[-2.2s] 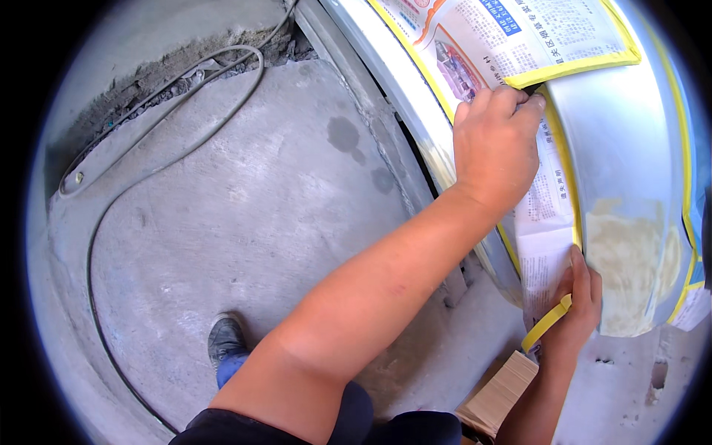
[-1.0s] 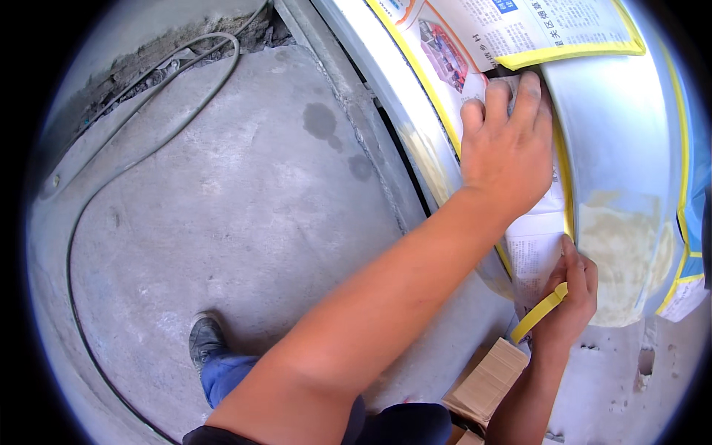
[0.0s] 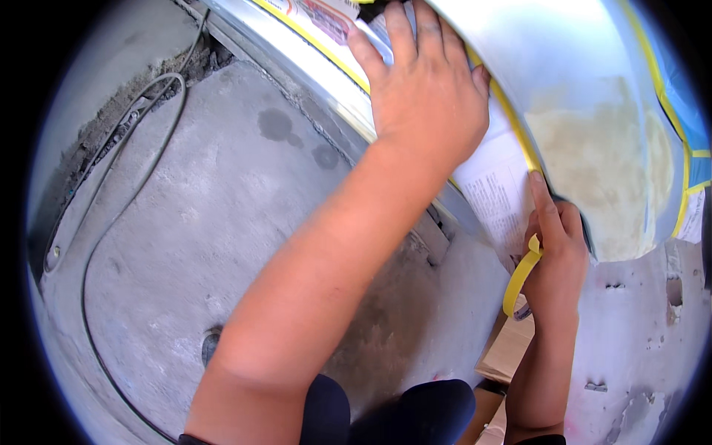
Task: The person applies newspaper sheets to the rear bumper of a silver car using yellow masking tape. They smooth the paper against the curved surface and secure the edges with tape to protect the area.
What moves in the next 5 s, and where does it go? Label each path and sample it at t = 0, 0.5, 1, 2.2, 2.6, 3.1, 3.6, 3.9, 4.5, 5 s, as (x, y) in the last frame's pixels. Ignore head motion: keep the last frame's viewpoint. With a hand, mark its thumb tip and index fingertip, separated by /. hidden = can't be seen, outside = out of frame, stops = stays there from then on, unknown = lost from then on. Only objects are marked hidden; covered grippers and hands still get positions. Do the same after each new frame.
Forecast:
newspaper sheet edged with yellow tape: (497, 189) (507, 188) (508, 189) (515, 219) (510, 212) (526, 199) (528, 203) (529, 204) (534, 223) (541, 212)
left hand: (479, 70)/(433, 13) (488, 79)/(434, 14) (496, 86)/(444, 25) (513, 176)/(506, 113) (496, 195)/(512, 150) (490, 201)/(506, 149) (502, 200)/(518, 161) (500, 200)/(518, 168) (510, 202)/(548, 188) (519, 196)/(547, 186)
right hand: (539, 239)/(533, 178) (539, 239)/(542, 184) (547, 236)/(545, 182) (542, 236)/(536, 186) (533, 228)/(540, 194) (549, 242)/(564, 228) (546, 226)/(556, 223) (545, 226)/(553, 226) (549, 237)/(555, 236) (552, 223)/(559, 225)

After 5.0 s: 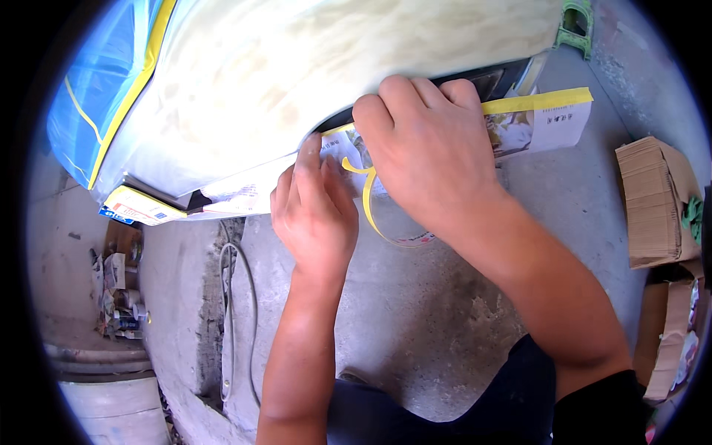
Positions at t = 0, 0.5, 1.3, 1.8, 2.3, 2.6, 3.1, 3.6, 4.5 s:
yellow masking tape roll: (395, 211) (401, 203) (384, 192) (378, 192) (374, 193) (370, 194) (373, 196) (372, 197) (365, 183)
newspaper sheet edged with yellow tape: (347, 150) (351, 147) (345, 140) (346, 136) (340, 134) (336, 137) (338, 137) (336, 133) (492, 132)
left hand: (327, 164)/(316, 137) (334, 167)/(317, 140) (351, 172)/(318, 137) (379, 176)/(326, 126) (382, 174)/(311, 131) (357, 171)/(310, 135) (308, 143)/(333, 164) (311, 135)/(339, 143) (377, 179)/(362, 140)
right hand: (374, 136)/(382, 126) (380, 130)/(386, 126) (368, 130)/(379, 126) (348, 126)/(374, 124) (365, 134)/(370, 121) (366, 134)/(370, 123) (364, 130)/(370, 122) (357, 131)/(371, 123) (356, 130)/(375, 125)

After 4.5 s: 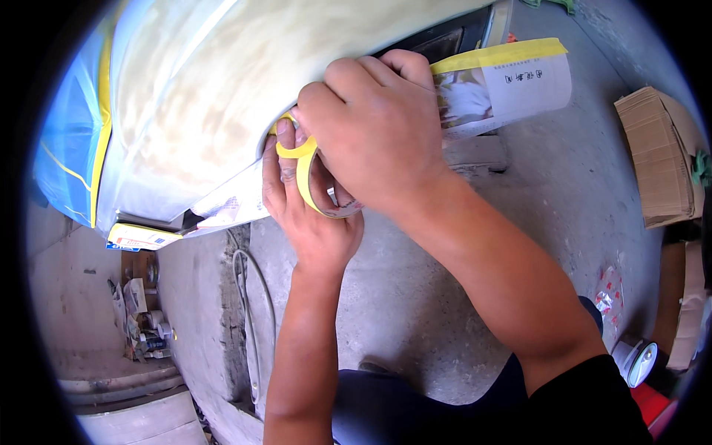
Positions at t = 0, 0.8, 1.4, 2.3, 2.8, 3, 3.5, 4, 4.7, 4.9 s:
yellow masking tape roll: (325, 181) (578, 147) (531, 141) (478, 56) (465, 53) (453, 53) (466, 61) (461, 54) (452, 47) (454, 43)
newspaper sheet edged with yellow tape: (458, 100) (399, 127) (414, 127) (406, 107) (427, 99) (427, 99) (443, 104) (440, 100) (433, 104) (437, 91)
left hand: (349, 170)/(322, 135) (345, 159)/(292, 122) (334, 157)/(277, 128) (341, 144)/(293, 111) (372, 129)/(315, 91) (382, 128)/(336, 78) (400, 124)/(366, 59) (395, 118)/(371, 54) (387, 121)/(368, 58) (416, 101)/(403, 37)
right hand: (307, 129)/(323, 120) (547, 61)/(549, 32) (531, 82)/(520, 52) (500, 36)/(502, 26) (491, 40)/(498, 28) (480, 42)/(488, 30) (478, 34)/(493, 29) (477, 34)/(491, 25) (469, 33)/(481, 28) (467, 35)/(482, 27)

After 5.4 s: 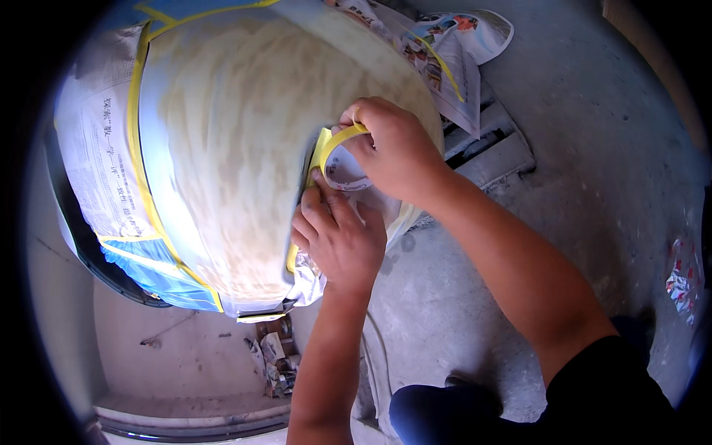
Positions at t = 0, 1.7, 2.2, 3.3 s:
yellow masking tape roll: (348, 158) (399, 239) (381, 250) (370, 216)
newspaper sheet edged with yellow tape: (362, 196) (328, 186) (322, 187) (321, 161)
left hand: (352, 207)/(314, 174) (330, 230)/(308, 185) (346, 233)/(311, 178) (332, 204)/(316, 157)
right hand: (357, 137)/(350, 125) (347, 189)/(344, 157) (338, 197)/(329, 165) (330, 165)/(329, 177)

